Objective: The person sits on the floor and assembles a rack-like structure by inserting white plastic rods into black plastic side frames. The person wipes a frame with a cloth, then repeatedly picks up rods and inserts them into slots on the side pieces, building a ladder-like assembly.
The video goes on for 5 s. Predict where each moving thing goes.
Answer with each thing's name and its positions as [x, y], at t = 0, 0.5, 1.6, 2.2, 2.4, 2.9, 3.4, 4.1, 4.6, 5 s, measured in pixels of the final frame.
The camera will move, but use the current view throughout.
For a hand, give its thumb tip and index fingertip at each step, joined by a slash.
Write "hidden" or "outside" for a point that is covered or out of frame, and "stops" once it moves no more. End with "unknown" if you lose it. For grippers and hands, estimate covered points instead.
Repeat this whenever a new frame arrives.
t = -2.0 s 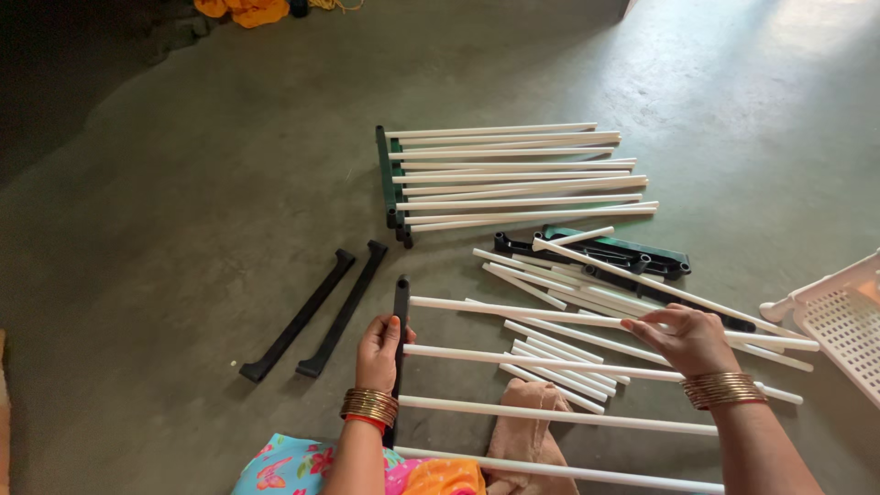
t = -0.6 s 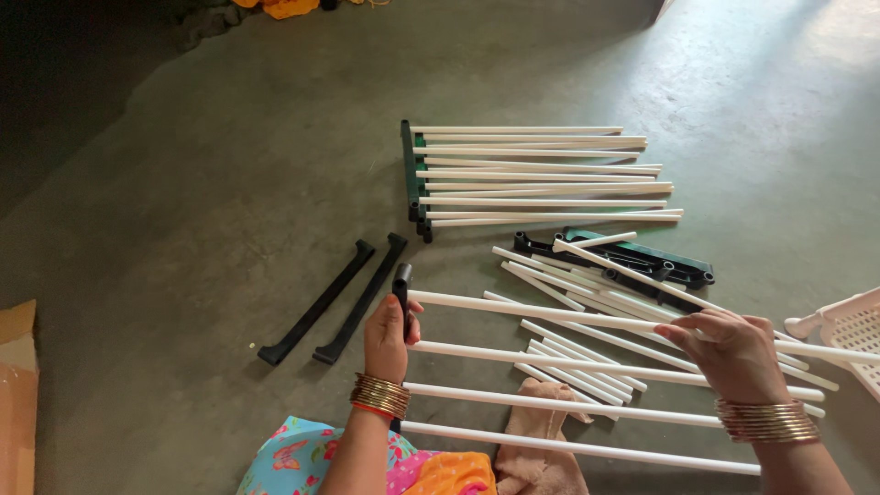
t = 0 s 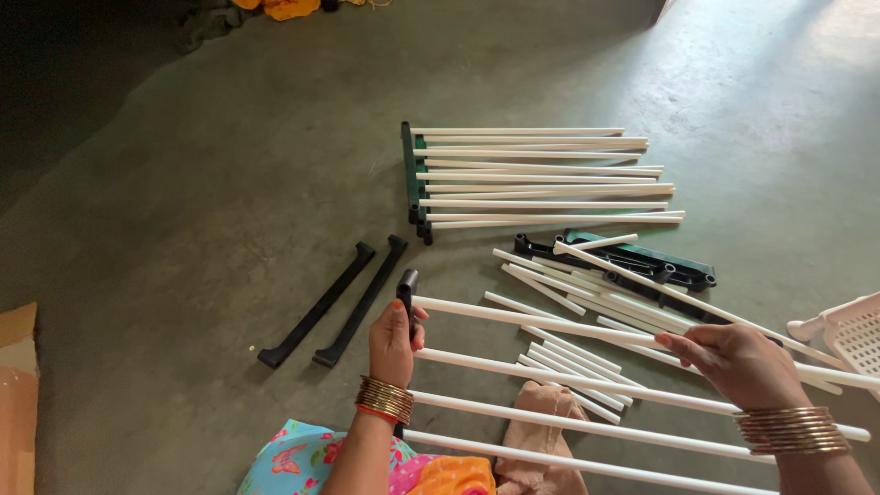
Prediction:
black side frame with four white rods: [564, 393] [576, 380] [519, 340] [478, 192] [491, 171] [508, 169] [523, 169] stops
black plastic side frame: [681, 309] [681, 309] [681, 309] [681, 309] [681, 309] [681, 309] [681, 309] [688, 304] [672, 312] [660, 338]
left hand: [397, 303]/[423, 321] [440, 346]/[427, 347] [366, 317]/[372, 325] [359, 225]/[365, 239] [385, 189]/[384, 207] [406, 172]/[396, 179] [512, 203]/[515, 176] [622, 297]/[620, 277] [614, 312]/[606, 299] [578, 325]/[577, 309]
right hand: [663, 343]/[676, 355] [660, 333]/[679, 322] [805, 347]/[815, 327] [755, 330]/[768, 312] [719, 319]/[730, 304] [678, 324]/[681, 313] [663, 332]/[666, 322] [665, 326]/[665, 316] [677, 328]/[679, 315] [601, 380]/[590, 310]

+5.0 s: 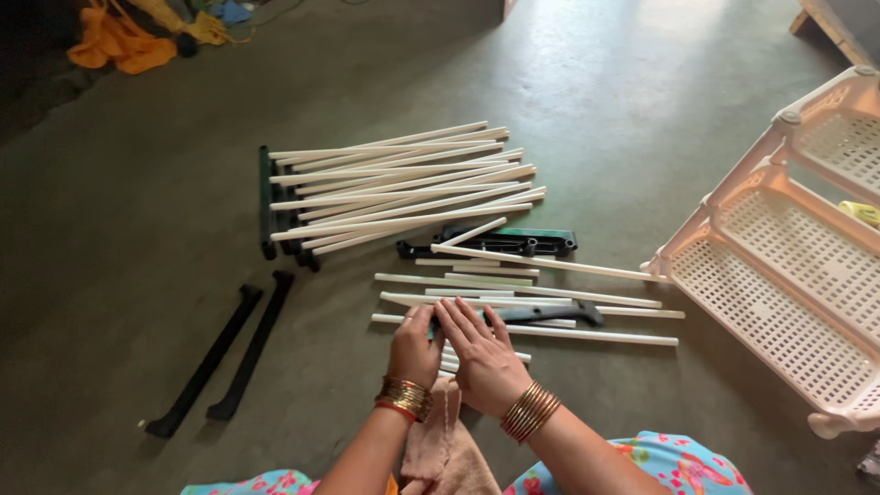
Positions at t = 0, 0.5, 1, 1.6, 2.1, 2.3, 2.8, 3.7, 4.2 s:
black plastic side frame: [523, 315] [368, 306] [396, 333] [427, 343] [449, 358] [444, 355] [447, 347] [423, 339] [431, 335]
beige cloth: [445, 443] [449, 446] [464, 385] [387, 355] [383, 371] [416, 376] [409, 365] [523, 315] [504, 302]
left hand: [443, 321]/[440, 307] [306, 369]/[301, 365] [334, 391]/[319, 373] [355, 383]/[329, 349] [370, 391]/[345, 353] [364, 392]/[346, 348] [386, 393]/[393, 373] [327, 373]/[349, 373] [346, 378]/[366, 376]
right hand: [471, 367]/[446, 305] [456, 425]/[437, 367] [464, 387]/[453, 345] [406, 408]/[370, 366] [392, 416]/[355, 370] [433, 385]/[406, 346] [413, 382]/[391, 343] [540, 300]/[528, 294] [501, 303]/[498, 287]

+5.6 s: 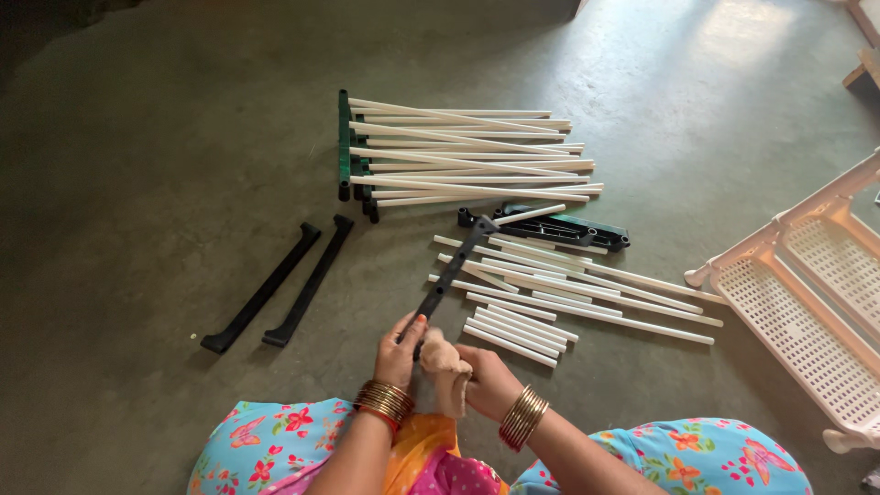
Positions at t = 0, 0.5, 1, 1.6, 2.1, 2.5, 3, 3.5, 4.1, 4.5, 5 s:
black plastic side frame: [451, 271] [414, 270] [392, 266] [376, 260] [370, 253] [374, 245] [374, 246] [374, 246] [380, 257] [362, 252] [369, 248]
beige cloth: [445, 371] [457, 411] stops
long white plastic rod: [568, 308] [568, 308] [564, 304] [572, 281] [578, 337] [578, 338] [572, 340] [569, 346] [579, 346] [581, 345] [575, 360]
left hand: [420, 318]/[426, 309] [368, 307]/[386, 323] [373, 307]/[390, 300] [361, 304]/[375, 309] [352, 304]/[370, 307] [350, 299]/[376, 304] [350, 299]/[371, 294] [350, 300]/[374, 304] [358, 308]/[380, 315] [347, 310]/[365, 314] [350, 309]/[371, 317]
right hand: [446, 380]/[442, 367] [551, 349]/[539, 326] [559, 313]/[546, 300] [551, 281]/[562, 285] [531, 337]/[550, 335] [529, 339]/[541, 335] [525, 341]/[539, 343] [522, 346]/[539, 348] [521, 349]/[528, 347] [515, 352]/[517, 342] [513, 358]/[515, 364]

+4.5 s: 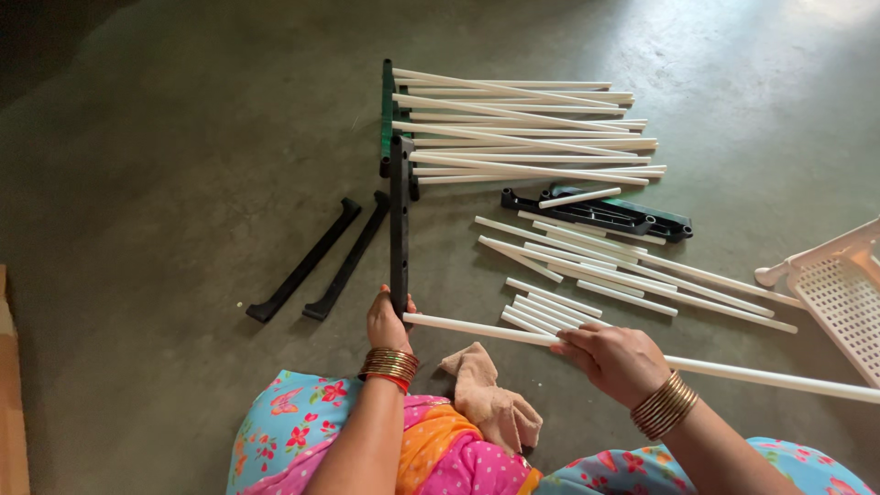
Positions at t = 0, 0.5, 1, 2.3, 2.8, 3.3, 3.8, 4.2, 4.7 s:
black plastic side frame: [400, 231] [408, 228] [430, 239] [404, 228] [402, 225] [404, 223] [401, 222] [409, 224] [388, 262]
long white plastic rod: [635, 356] [624, 369] [606, 393] [643, 347] [638, 351] [634, 356] [629, 369] [627, 378] [613, 359]
long white plastic rod: [635, 283] [635, 283] [626, 284] [664, 285] [648, 300] [642, 305] [638, 315] [639, 322] [631, 329]
left hand: [383, 289]/[401, 295] [386, 288]/[407, 297] [407, 285]/[422, 309] [390, 281]/[416, 297] [390, 281]/[416, 298] [390, 279]/[416, 298] [391, 278]/[411, 301] [400, 280]/[416, 301] [375, 272]/[410, 276]
right hand: [557, 349]/[558, 338] [553, 354]/[554, 359] [599, 303]/[599, 290] [598, 291]/[587, 275] [574, 300]/[564, 281] [573, 302]/[563, 286] [572, 311]/[559, 290] [578, 317]/[560, 296] [560, 328]/[542, 308]

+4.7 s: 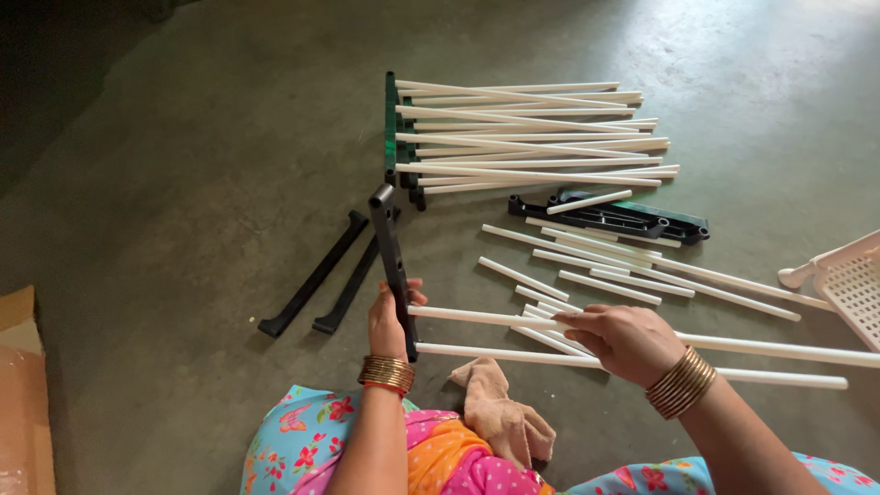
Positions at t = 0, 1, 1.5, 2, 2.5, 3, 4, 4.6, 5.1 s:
black plastic side frame: [395, 272] [416, 268] [420, 271] [416, 275] [413, 275] [394, 276] stops
long white plastic rod: [630, 364] [588, 381] [581, 384] [582, 379] [585, 384] [596, 364] [594, 366] [630, 390] [636, 383]
long white plastic rod: [643, 336] [603, 356] [601, 355] [603, 358] [613, 361] [617, 338] [616, 345] [640, 368] [639, 358]
long white plastic rod: [638, 272] [638, 272] [638, 272] [640, 268] [664, 281] [701, 300] [658, 327] stops
left hand: [382, 283]/[417, 285] [398, 285]/[421, 289] [412, 287]/[421, 282] [407, 285]/[421, 289] [407, 287]/[416, 286] [386, 288]/[397, 285] stops
right hand: [571, 335]/[552, 314] [561, 350]/[550, 341] [624, 289]/[625, 265] [634, 286]/[629, 272] [625, 281]/[630, 267] [652, 291]/[643, 278] [594, 323]/[600, 313] stops

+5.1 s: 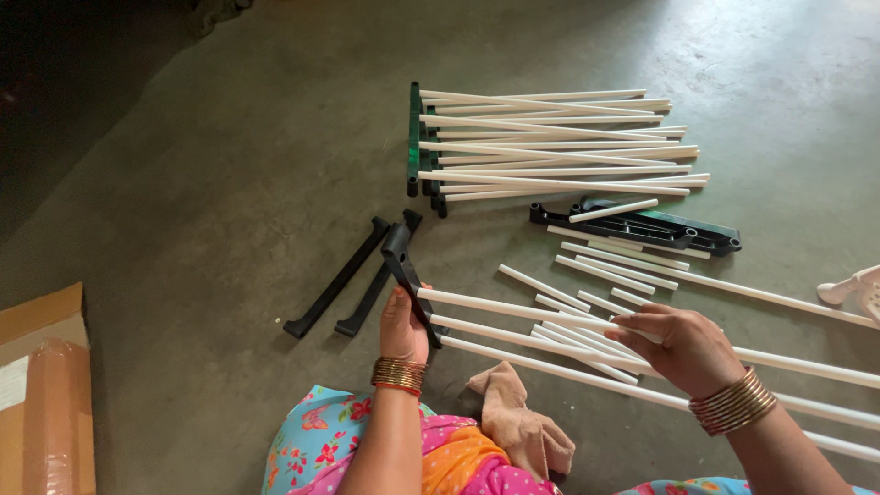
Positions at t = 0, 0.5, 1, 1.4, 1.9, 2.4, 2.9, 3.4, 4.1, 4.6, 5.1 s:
long white plastic rod: [653, 396] [632, 425] [628, 402] [613, 371] [614, 417] [611, 408] [599, 413] [606, 399] [601, 369] stops
long white plastic rod: [657, 371] [646, 402] [641, 384] [637, 350] [642, 395] [634, 387] [627, 385] [628, 364] [614, 334] stops
long white plastic rod: [653, 337] [649, 356] [633, 374] [638, 373] [642, 373] [648, 358] [652, 346] [670, 360] [688, 302] [643, 310] [644, 315]
left hand: [398, 291]/[413, 286] [396, 287]/[412, 282] [396, 286]/[405, 276] [404, 287]/[411, 279] [407, 289]/[413, 281] [418, 287]/[424, 278] [416, 287]/[423, 281] [396, 282]/[408, 282] [411, 280]/[421, 279] stops
right hand: [609, 335]/[611, 322] [605, 351]/[609, 337] [594, 367]/[591, 349] [595, 365]/[596, 358] [594, 362]/[594, 351] [597, 348]/[601, 341] [595, 342]/[600, 326] [613, 349]/[614, 349] [732, 286]/[703, 291] [669, 301]/[641, 304] [664, 307]/[637, 310]

